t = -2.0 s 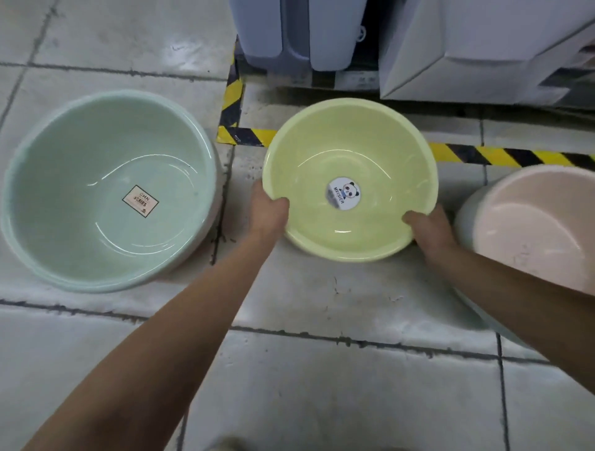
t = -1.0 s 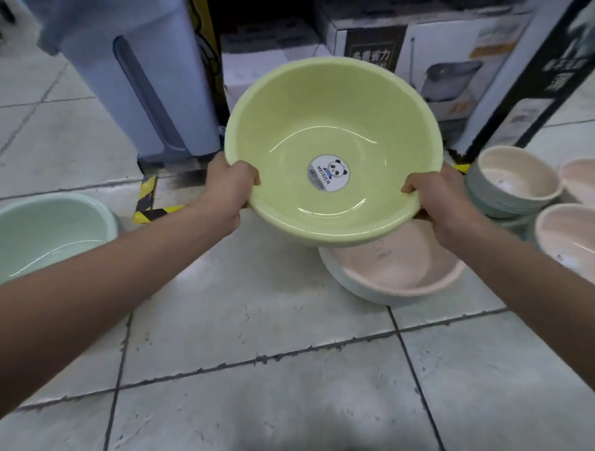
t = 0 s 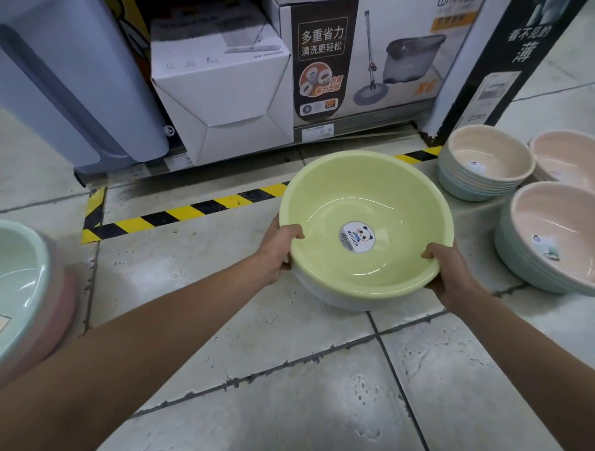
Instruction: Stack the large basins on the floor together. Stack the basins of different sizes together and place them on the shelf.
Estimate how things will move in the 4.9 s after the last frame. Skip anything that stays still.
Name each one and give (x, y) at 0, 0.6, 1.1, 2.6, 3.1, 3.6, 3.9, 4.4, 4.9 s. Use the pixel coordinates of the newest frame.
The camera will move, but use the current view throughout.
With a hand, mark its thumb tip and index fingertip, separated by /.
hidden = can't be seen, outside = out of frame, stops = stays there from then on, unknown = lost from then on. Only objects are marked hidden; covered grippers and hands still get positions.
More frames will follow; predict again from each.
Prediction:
yellow-green basin with panda sticker: (365, 224) (124, 222) outside outside (107, 249) (185, 240) (203, 290) stops
large pink and pale blue basin stack: (351, 302) (210, 306) outside outside (157, 332) (207, 326) (199, 327) hidden hidden
large mint green basin stack: (23, 298) (23, 298) (23, 298) (69, 359) (198, 332) (229, 334) (235, 338) stops
left hand: (301, 237)/(301, 219) (41, 279)/(52, 250) outside outside (46, 287)/(48, 270) (125, 264)/(126, 252) (128, 206)/(106, 189) (465, 154)/(449, 157) (536, 209)/(508, 214)
right hand: (424, 257)/(424, 229) (238, 231)/(234, 197) outside outside (212, 254)/(204, 229) (265, 254)/(270, 230) (300, 242)/(306, 230) outside outside

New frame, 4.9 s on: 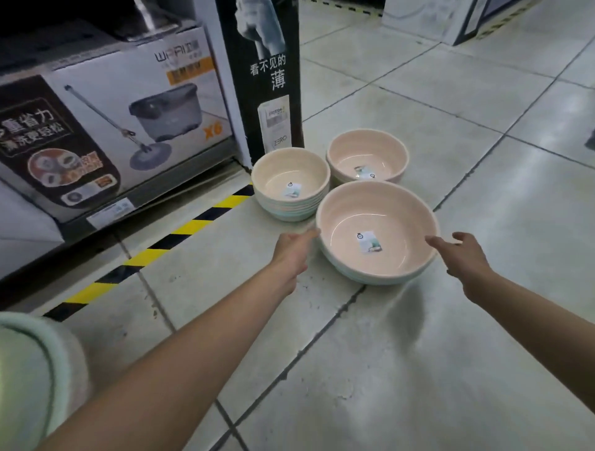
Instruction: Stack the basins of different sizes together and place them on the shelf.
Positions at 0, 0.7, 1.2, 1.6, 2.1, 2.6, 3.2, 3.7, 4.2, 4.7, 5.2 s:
medium pink basin stack: (377, 231) (332, 236) outside outside outside outside stops
small beige basin stack: (291, 182) (291, 182) (291, 182) (291, 182) (291, 182) (291, 182) (291, 182) (293, 186) (300, 145) (367, 141) (372, 152)
left hand: (319, 226)/(306, 236) (270, 251)/(268, 236) outside outside outside outside (213, 153)/(210, 162) (273, 184)/(266, 186) (274, 145)/(274, 141) (340, 143)/(336, 140) (346, 149)/(345, 138)
right hand: (426, 233)/(452, 233) (372, 261)/(370, 242) (93, 279)/(96, 238) outside outside outside/(12, 284) (277, 149)/(303, 138) (315, 180)/(317, 173) (331, 148)/(328, 142) (397, 138)/(394, 136) (397, 150)/(397, 147)

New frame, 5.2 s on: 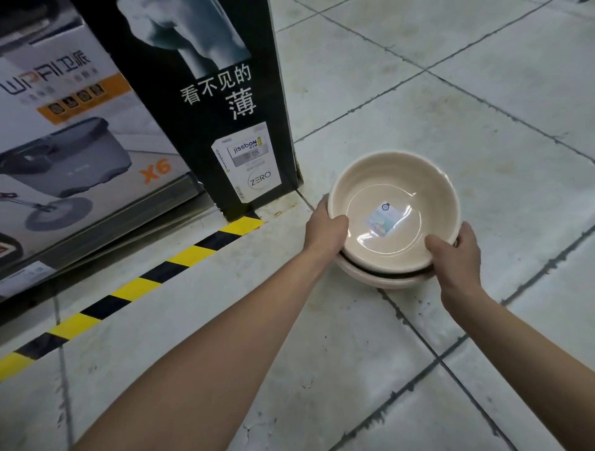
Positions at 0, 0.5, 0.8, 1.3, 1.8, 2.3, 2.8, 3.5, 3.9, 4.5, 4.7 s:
small beige basin stack: (394, 212) (398, 217) (384, 220) (175, 260) outside outside outside outside outside hidden hidden
small pink basin: (386, 280) (390, 282) (377, 289) (120, 387) outside outside outside outside outside hidden hidden
left hand: (343, 223)/(347, 199) (350, 232)/(336, 203) (335, 243)/(332, 224) (22, 358)/(54, 312) unknown
right hand: (429, 239)/(431, 231) (436, 248)/(436, 220) (422, 251)/(420, 225) (158, 300)/(168, 249) outside outside outside outside outside unknown

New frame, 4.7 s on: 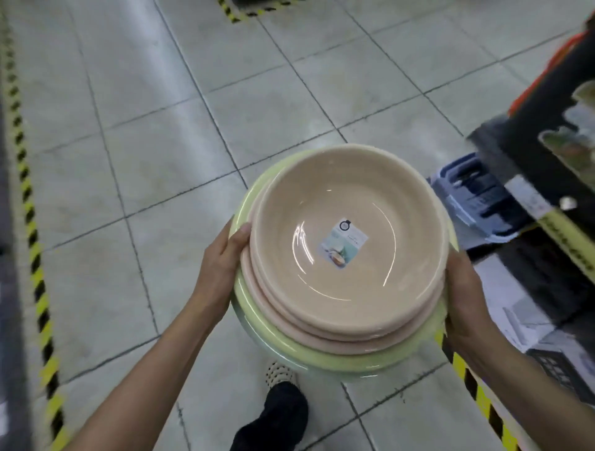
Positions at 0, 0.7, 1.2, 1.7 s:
yellow-green basin with panda sticker: (337, 363) (58, 146) outside outside
large mint green basin stack: (325, 374) (79, 193) (24, 55) outside
medium pink basin stack: (339, 347) outside outside outside
small beige basin stack: (349, 240) outside outside outside
small pink basin: (342, 338) outside outside outside
right hand: (438, 239)/(424, 233) outside outside outside

